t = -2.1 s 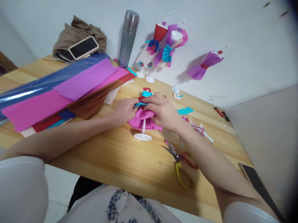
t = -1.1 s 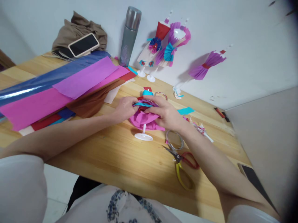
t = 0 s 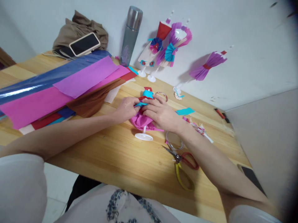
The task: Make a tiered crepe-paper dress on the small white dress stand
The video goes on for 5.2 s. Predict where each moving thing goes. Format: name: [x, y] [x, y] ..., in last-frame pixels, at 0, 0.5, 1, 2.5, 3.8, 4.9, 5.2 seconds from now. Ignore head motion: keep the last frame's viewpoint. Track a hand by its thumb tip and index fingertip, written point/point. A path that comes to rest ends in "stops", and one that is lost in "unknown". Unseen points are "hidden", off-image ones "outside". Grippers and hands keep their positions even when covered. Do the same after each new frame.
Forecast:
left hand: [140, 107]/[136, 110] [140, 107]/[139, 111] [139, 107]/[138, 112] [146, 112]/[146, 108] [141, 108]/[145, 109] [139, 106]/[142, 108] [141, 104]/[140, 109]
right hand: [147, 113]/[143, 118] [147, 112]/[143, 113] [147, 113]/[145, 115] [150, 108]/[146, 108] [152, 110]/[146, 109] [153, 114]/[147, 110] [159, 110]/[152, 108]

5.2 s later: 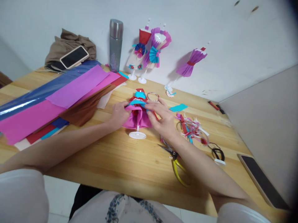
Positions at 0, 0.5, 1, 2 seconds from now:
left hand: [133, 107]/[132, 111] [132, 110]/[133, 104] [133, 108]/[137, 108] [129, 109]/[133, 112]
right hand: [148, 111]/[142, 110] [151, 110]/[144, 106] [144, 111]/[143, 107] [144, 102]/[142, 105]

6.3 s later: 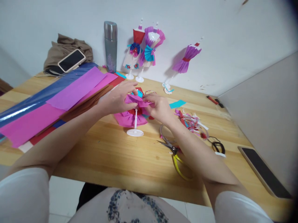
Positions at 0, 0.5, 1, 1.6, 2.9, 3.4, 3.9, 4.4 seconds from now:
left hand: [135, 103]/[137, 95] [129, 97]/[128, 99] [134, 103]/[136, 99] [132, 95]/[130, 97] [130, 96]/[136, 95] [127, 97]/[131, 96] [133, 105]/[132, 99] [135, 96]/[133, 96]
right hand: [146, 104]/[139, 104] [140, 105]/[140, 106] [140, 98]/[136, 99] [134, 104]/[133, 107] [133, 106]/[134, 110] [141, 108]/[140, 99] [147, 101]/[146, 89] [136, 110]/[137, 103]

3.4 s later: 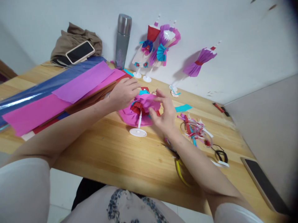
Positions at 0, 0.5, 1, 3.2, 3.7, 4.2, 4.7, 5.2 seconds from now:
small white dress stand with tiered pink, turquoise and red crepe-paper dress: [140, 110] [141, 110] [140, 109] [139, 107] [141, 107] [141, 113] [145, 126] [146, 125]
left hand: [135, 95]/[138, 94] [141, 104]/[140, 97] [143, 95]/[141, 95] [140, 101]/[137, 96] [139, 99]/[138, 100] [138, 105]/[138, 107] [134, 132]/[136, 137] [145, 131]/[145, 133]
right hand: [149, 108]/[149, 99] [156, 101]/[155, 89] [144, 110]/[145, 102] [145, 103]/[145, 105] [153, 102]/[150, 101] [140, 140]/[133, 139] [162, 155]/[164, 162] [146, 123]/[154, 130]

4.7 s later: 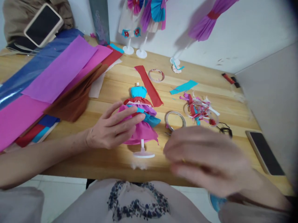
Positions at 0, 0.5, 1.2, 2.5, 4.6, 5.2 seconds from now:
small white dress stand with tiered pink, turquoise and red crepe-paper dress: [140, 120] [141, 119] [142, 119] [143, 118] [138, 114] [138, 114]
left hand: [129, 129]/[132, 134] [142, 126]/[141, 128] [143, 126]/[143, 125] [138, 127]/[141, 131] [141, 100]/[133, 97] [138, 100]/[131, 95]
right hand: [161, 163]/[165, 166] [142, 116]/[152, 122] [151, 108]/[156, 112] [156, 107]/[164, 111] [150, 104]/[145, 105] unknown

